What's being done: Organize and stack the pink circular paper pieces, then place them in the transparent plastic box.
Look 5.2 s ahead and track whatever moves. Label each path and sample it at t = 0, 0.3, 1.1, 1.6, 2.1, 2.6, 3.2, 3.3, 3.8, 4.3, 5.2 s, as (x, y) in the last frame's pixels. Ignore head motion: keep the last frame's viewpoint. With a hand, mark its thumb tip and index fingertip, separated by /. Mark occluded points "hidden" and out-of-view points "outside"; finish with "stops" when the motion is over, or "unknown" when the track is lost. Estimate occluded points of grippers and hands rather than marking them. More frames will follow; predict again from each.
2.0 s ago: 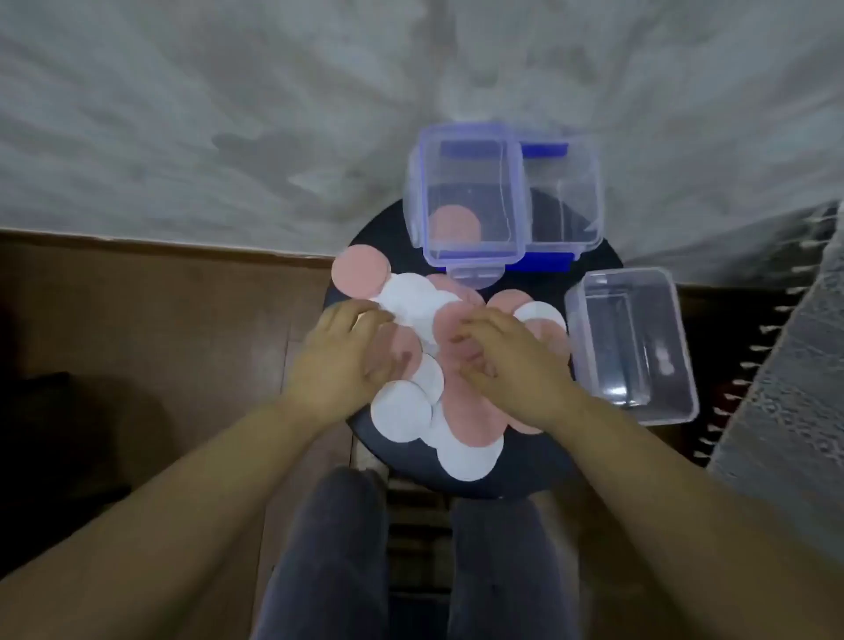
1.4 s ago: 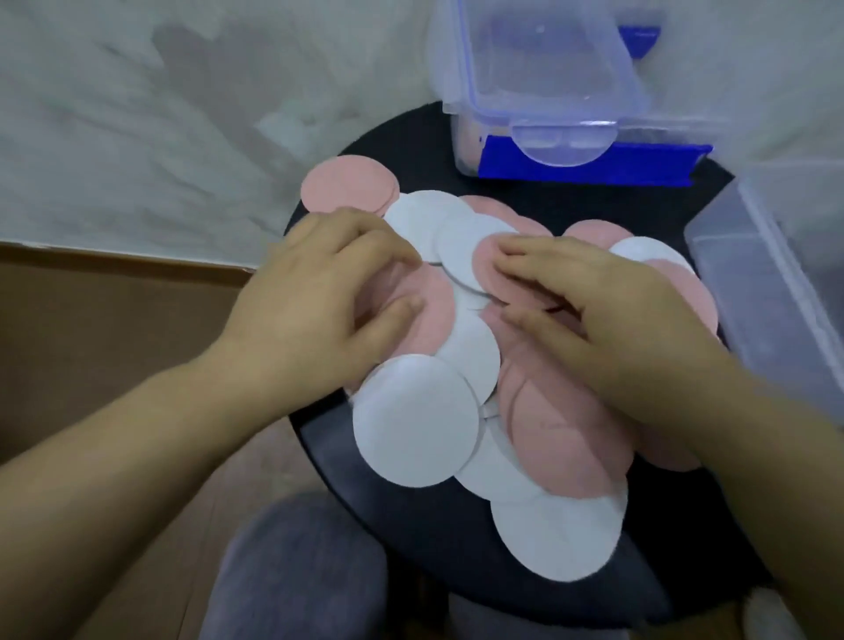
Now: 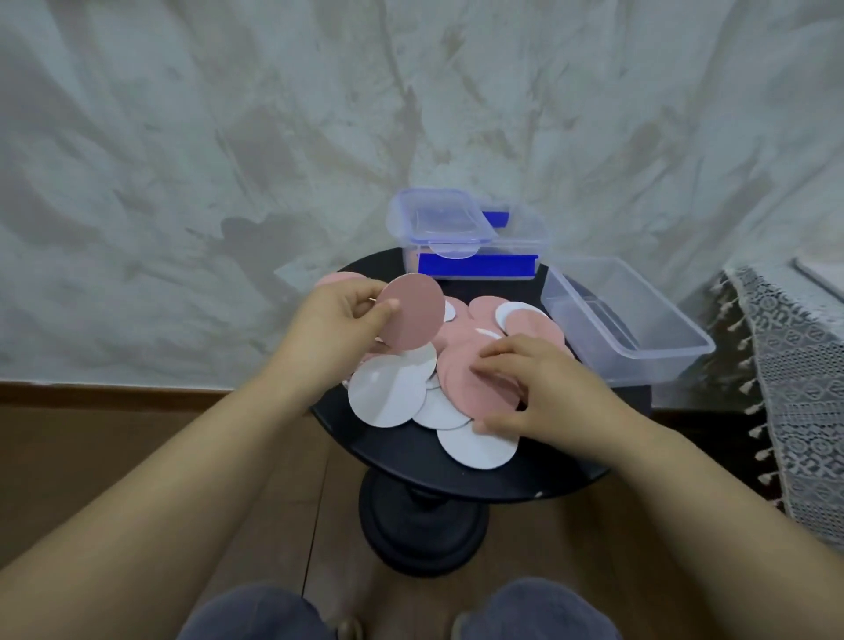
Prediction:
pink paper circle: (410, 311) (415, 319) (419, 329) (411, 321) (567, 396) (583, 412) (572, 420) (575, 420) (653, 344) (720, 308) (620, 344)
pink paper circle: (484, 384) (498, 361) hidden hidden hidden hidden hidden hidden hidden hidden hidden
pink paper circle: hidden (475, 377) (475, 377) (509, 352) hidden hidden hidden hidden hidden hidden hidden
left hand: (393, 299)/(414, 298) (393, 308)/(418, 311) (397, 317)/(419, 317) (393, 311)/(422, 303) (544, 393)/(576, 378) (545, 395)/(553, 363) (531, 405)/(541, 374) (533, 404)/(546, 375) (608, 324)/(637, 308) (679, 289)/(679, 289) (611, 353)/(601, 337)
right hand: (468, 422)/(461, 353) (499, 360)/(482, 359) (480, 383)/(482, 343) (540, 328)/(524, 335) (597, 370)/(580, 345) (610, 393)/(614, 357) (596, 408)/(595, 372) (596, 409)/(590, 382) (665, 348)/(672, 341) (708, 301)/(688, 304) (604, 322)/(591, 314)

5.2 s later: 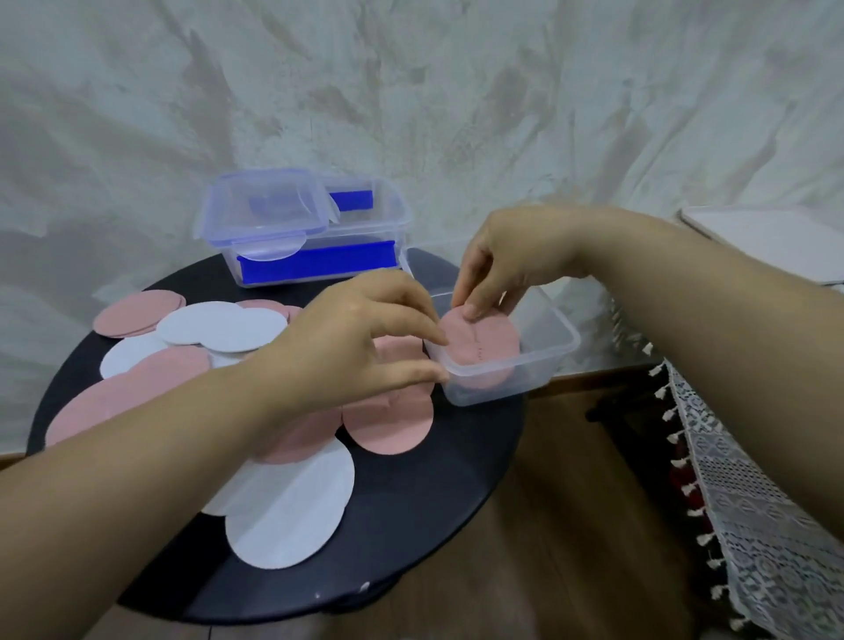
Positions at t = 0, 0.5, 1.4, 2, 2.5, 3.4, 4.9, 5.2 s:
pink paper circle: (479, 346) (483, 368) stops
pink paper circle: (389, 418) (389, 418) (389, 418) (385, 419) (354, 402) (150, 408) (155, 399) (225, 426)
pink paper circle: hidden hidden hidden (276, 424) (276, 424) (292, 413) hidden hidden
pink paper circle: hidden hidden hidden hidden hidden hidden (266, 374) (274, 409)
left hand: (453, 368)/(450, 343) (464, 366)/(457, 341) (388, 338)/(390, 328) (282, 446)/(293, 412) (248, 369)/(261, 403) (108, 394)/(131, 388) (110, 389)/(132, 382) (184, 415)/(213, 412)
right hand: (462, 319)/(450, 310) (475, 312)/(449, 326) (444, 274)/(421, 279) (366, 429)/(358, 366) (388, 396)/(390, 393) (292, 423)/(324, 370) (319, 377)/(287, 369) (345, 406)/(290, 403)

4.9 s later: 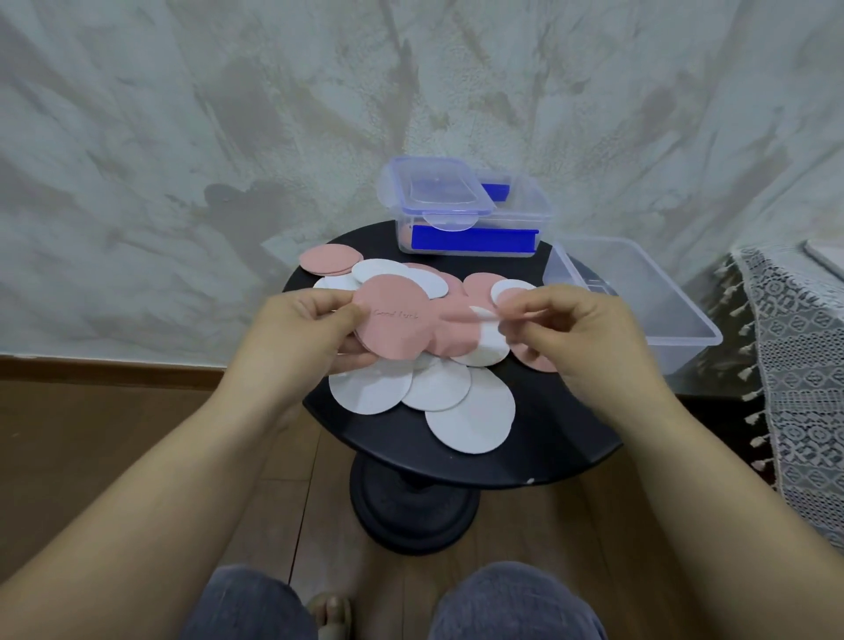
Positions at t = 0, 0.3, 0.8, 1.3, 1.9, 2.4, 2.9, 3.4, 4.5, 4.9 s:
pink paper circle: (393, 317) (446, 344) (506, 360) (584, 382) (581, 388) (630, 364) (667, 293) (627, 337) (616, 344) (616, 344)
pink paper circle: (472, 313) (489, 336) (517, 346) hidden hidden hidden hidden hidden hidden hidden
left hand: (365, 304)/(385, 301) (423, 330)/(439, 332) (480, 346)/(501, 344) (557, 376)/(571, 355) (533, 374)/(550, 351) (575, 351)/(604, 324) (637, 343)/(621, 329) (627, 340)/(616, 332) (581, 302)/(579, 296) (487, 333)/(495, 318)
right hand: (504, 324)/(499, 310) (540, 344)/(510, 331) (538, 337)/(531, 294) (616, 375)/(614, 327) (609, 387)/(613, 340) (654, 348)/(657, 327) (681, 269)/(668, 263) (607, 307)/(597, 308) (635, 247)/(616, 244) (556, 379)/(526, 345)

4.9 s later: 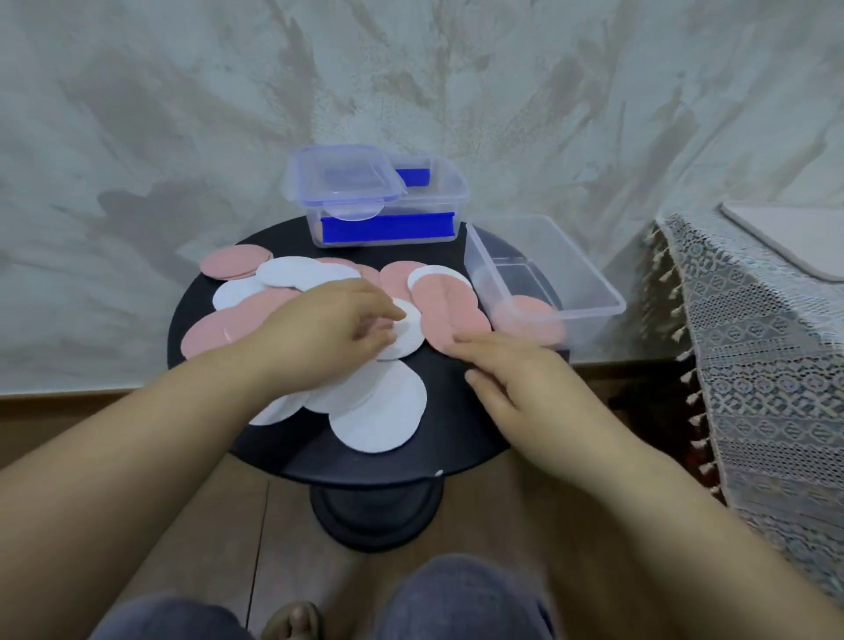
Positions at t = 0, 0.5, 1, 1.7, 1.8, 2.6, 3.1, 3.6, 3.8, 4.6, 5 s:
pink paper circle: (458, 330) (457, 357) (455, 400) (431, 364) (367, 309) (283, 306) (346, 313) (349, 346) (225, 326) (189, 316) (279, 321)
pink paper circle: (264, 316) (264, 316) (264, 316) (264, 316) (264, 316) (264, 316) (264, 316) (264, 316) (275, 307) (319, 269) (339, 292)
left hand: (394, 323)/(406, 307) (389, 351)/(409, 324) (388, 342)/(402, 320) (393, 330)/(399, 333) (325, 290)/(330, 295) (238, 290)/(243, 300) (302, 297)/(318, 301) (292, 333)/(303, 337) (165, 316)/(181, 313) (124, 305)/(134, 307) (224, 307)/(242, 308)
right hand: (462, 364)/(433, 332) (462, 357)/(450, 322) (428, 440)/(431, 324) (439, 315)/(421, 310) (440, 304)/(417, 300) (381, 305)/(391, 287) (399, 279)/(396, 290) (369, 317)/(368, 321) (335, 304)/(323, 299) (328, 261)/(327, 251) (355, 302)/(353, 242)

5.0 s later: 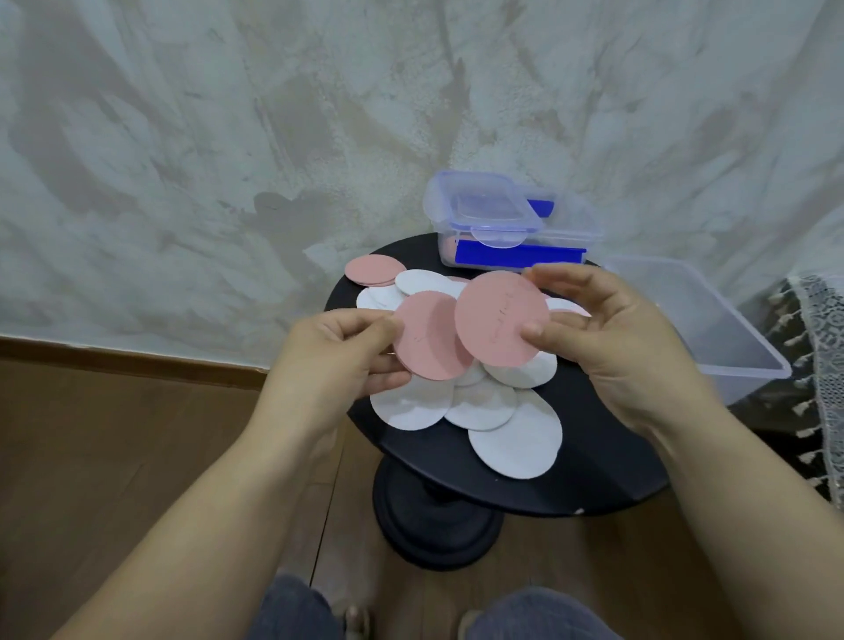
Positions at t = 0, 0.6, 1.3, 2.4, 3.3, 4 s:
pink paper circle: (434, 335) (532, 363) (630, 414) (733, 309) (673, 367) (663, 370)
pink paper circle: (501, 318) (534, 359) hidden hidden hidden hidden
left hand: (400, 317)/(416, 320) (497, 358)/(510, 340) (582, 396)/(599, 363) (705, 363)/(687, 345) (686, 365)/(680, 358) (613, 303)/(616, 299)
right hand: (518, 330)/(530, 274) (555, 342)/(555, 300) (658, 410)/(670, 353) (740, 289)/(729, 274) (691, 321)/(642, 337) (679, 278)/(658, 283)

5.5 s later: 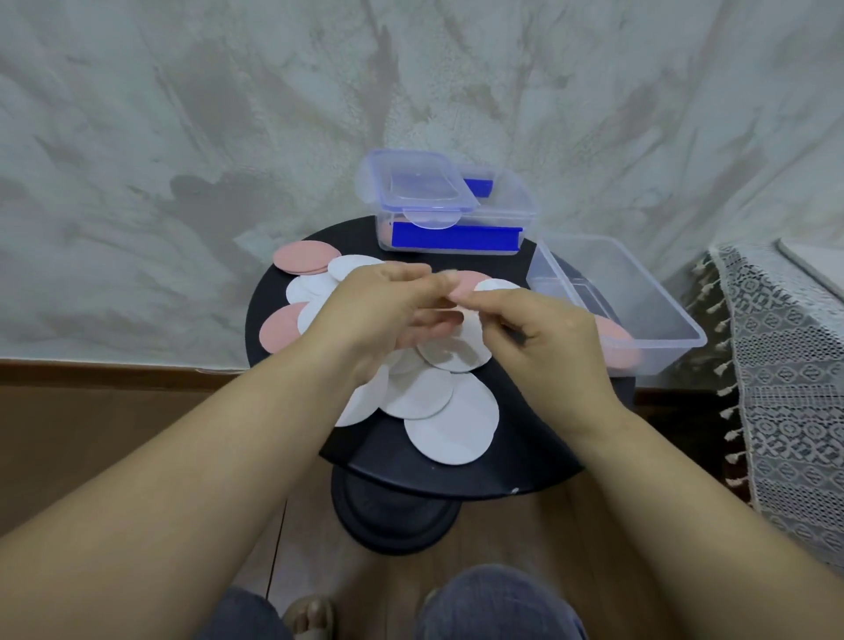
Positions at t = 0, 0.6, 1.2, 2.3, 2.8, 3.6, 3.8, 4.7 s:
pink paper circle: (446, 303) (386, 273) (381, 278) (354, 278) (359, 285) (358, 277) (362, 274) (559, 385)
pink paper circle: hidden hidden hidden (439, 312) (440, 315) (451, 261) (448, 252) hidden
left hand: (456, 272)/(447, 276) (360, 274)/(378, 252) (353, 274)/(375, 255) (321, 274)/(342, 267) (330, 282)/(351, 273) (327, 276)/(350, 268) (332, 274)/(355, 264) (535, 370)/(559, 346)
right hand: (488, 312)/(462, 287) (458, 291)/(480, 291) (476, 207)/(476, 206) (465, 283)/(454, 280) (425, 313)/(438, 305) (467, 241)/(463, 236) (466, 231)/(464, 230) (587, 382)/(594, 344)

